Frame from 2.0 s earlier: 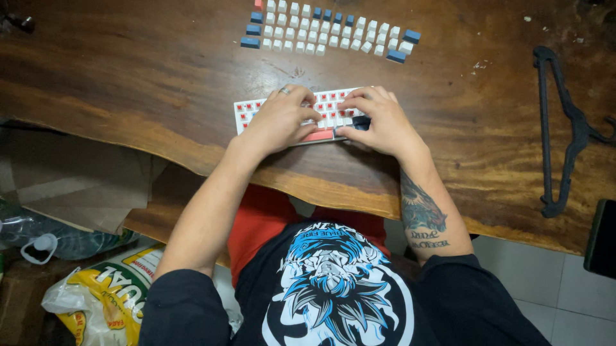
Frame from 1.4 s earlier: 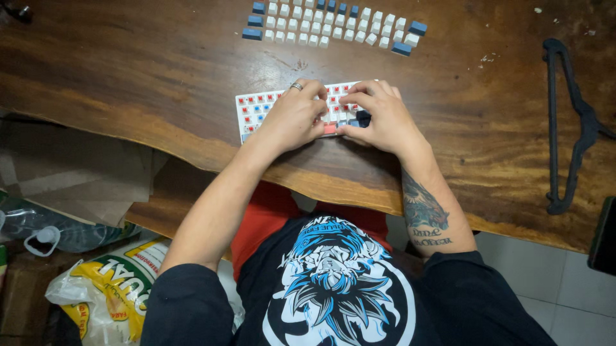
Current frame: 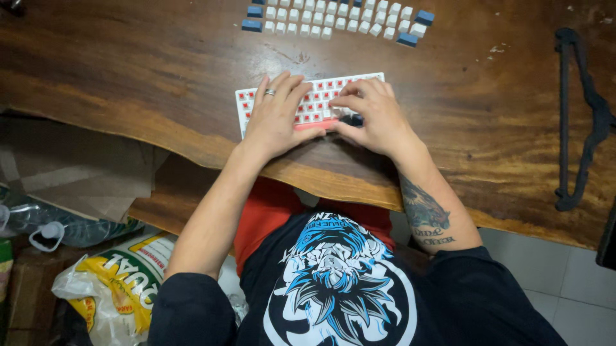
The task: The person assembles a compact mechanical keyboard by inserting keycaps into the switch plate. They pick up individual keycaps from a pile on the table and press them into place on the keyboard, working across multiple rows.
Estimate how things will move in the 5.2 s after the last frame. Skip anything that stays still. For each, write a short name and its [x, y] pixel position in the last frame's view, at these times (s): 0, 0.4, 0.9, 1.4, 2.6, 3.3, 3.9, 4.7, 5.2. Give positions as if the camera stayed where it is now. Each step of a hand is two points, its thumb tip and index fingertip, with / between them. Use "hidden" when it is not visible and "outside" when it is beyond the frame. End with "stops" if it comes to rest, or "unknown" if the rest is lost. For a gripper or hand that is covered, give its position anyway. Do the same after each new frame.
left hand: [323, 135]/[308, 84] [324, 135]/[308, 86] [324, 136]/[308, 87] [325, 135]/[308, 88] [319, 122]/[313, 103] [318, 118]/[319, 104] [322, 122]/[321, 110] [327, 123]/[324, 102] [329, 124]/[324, 102]
right hand: [334, 129]/[333, 106] [330, 128]/[326, 110] [328, 124]/[329, 112] [327, 121]/[331, 110] [325, 119]/[328, 106] [325, 119]/[329, 107] [330, 122]/[332, 107] stops

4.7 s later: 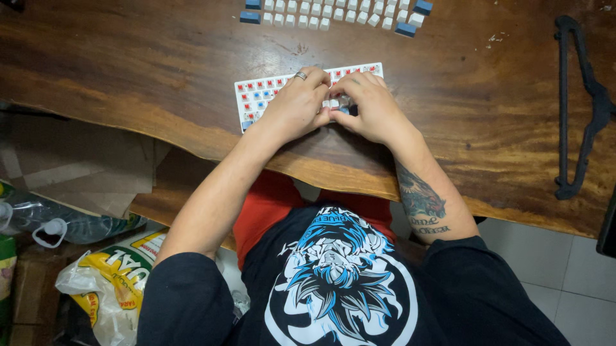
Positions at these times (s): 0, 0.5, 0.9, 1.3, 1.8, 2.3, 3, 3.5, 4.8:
white keycap: hidden hidden hidden hidden hidden hidden [329, 93] [327, 95] [342, 27]
left hand: [330, 116]/[327, 94] [331, 117]/[327, 94] [331, 114]/[322, 101] [329, 117]/[321, 101] [327, 114]/[322, 100] [329, 115]/[322, 100] [331, 113]/[326, 95] [326, 102]/[323, 90] [338, 29]/[335, 25]
right hand: [332, 115]/[333, 96] [334, 116]/[335, 96] [380, 26]/[390, 15] [373, 24]/[383, 19] [380, 19]/[387, 10] [383, 7]/[388, 3] [344, 96]/[344, 86] [337, 108]/[337, 91] [344, 103]/[350, 72]

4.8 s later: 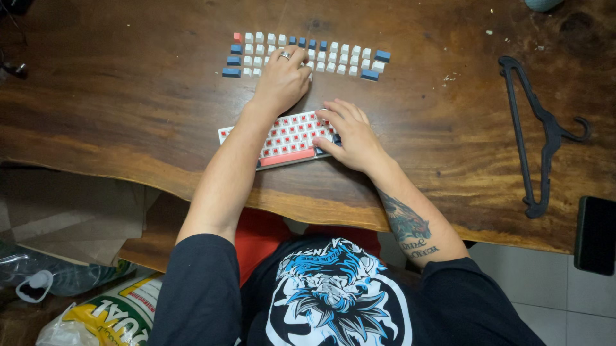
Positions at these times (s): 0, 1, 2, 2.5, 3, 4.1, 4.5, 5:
left hand: [307, 79]/[304, 76] [305, 81]/[303, 76] [252, 149]/[240, 130] [252, 169]/[223, 127] [253, 170]/[227, 130] stops
right hand: [316, 142]/[319, 115] [317, 143]/[319, 114] [316, 141]/[316, 113] [323, 142]/[320, 120] [313, 148]/[307, 135] stops

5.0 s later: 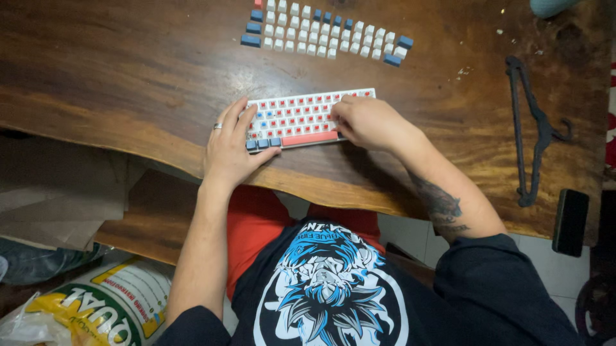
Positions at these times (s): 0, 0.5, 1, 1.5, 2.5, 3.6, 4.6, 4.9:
left hand: [277, 153]/[255, 108] [277, 153]/[254, 107] [277, 152]/[255, 106] [276, 151]/[255, 105] [279, 149]/[258, 103] [327, 130]/[326, 123] stops
right hand: [338, 126]/[338, 120] [340, 130]/[333, 120] [340, 125]/[336, 119] [340, 122]/[336, 117] [342, 126]/[338, 116] [345, 142]/[350, 117] stops

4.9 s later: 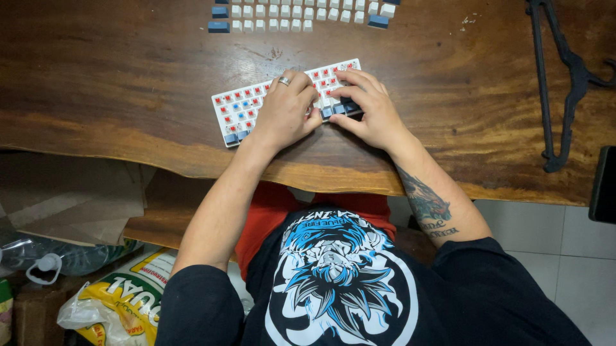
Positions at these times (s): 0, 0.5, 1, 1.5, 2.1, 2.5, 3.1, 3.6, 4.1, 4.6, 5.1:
left hand: [316, 111]/[311, 101] [316, 112]/[312, 101] [314, 106]/[307, 101] [316, 110]/[310, 101] [321, 111]/[311, 101] [320, 112]/[310, 102] [321, 112]/[311, 100] [324, 112]/[313, 100] [307, 127]/[287, 85] [296, 123]/[269, 86] [296, 122]/[269, 86]
right hand: [333, 121]/[335, 94] [333, 121]/[335, 94] [334, 120]/[334, 93] [333, 120]/[336, 93] [333, 120]/[336, 93] [333, 120]/[335, 94] [334, 121]/[336, 94] [334, 121]/[337, 94] [332, 121]/[333, 92] [332, 117]/[323, 98] [333, 114]/[330, 94]

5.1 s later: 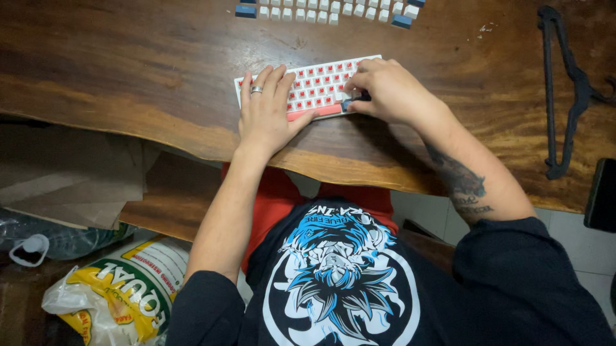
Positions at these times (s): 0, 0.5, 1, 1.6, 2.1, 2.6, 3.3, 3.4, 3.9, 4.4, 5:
left hand: [314, 115]/[290, 76] [315, 113]/[291, 75] [316, 113]/[290, 74] [314, 113]/[291, 74] [315, 112]/[290, 73] [314, 112]/[292, 72] [316, 112]/[291, 73] [314, 110]/[291, 71] [310, 111]/[286, 71] [311, 110]/[287, 71] [316, 88]/[311, 81]
right hand: [352, 109]/[350, 89] [351, 101]/[353, 90] [349, 100]/[352, 89] [355, 98]/[355, 85] [354, 93]/[354, 93] [356, 99]/[349, 88] [351, 93]/[352, 85] [353, 93]/[353, 86] [349, 94]/[348, 86] [350, 98]/[347, 85] [343, 98]/[348, 85]

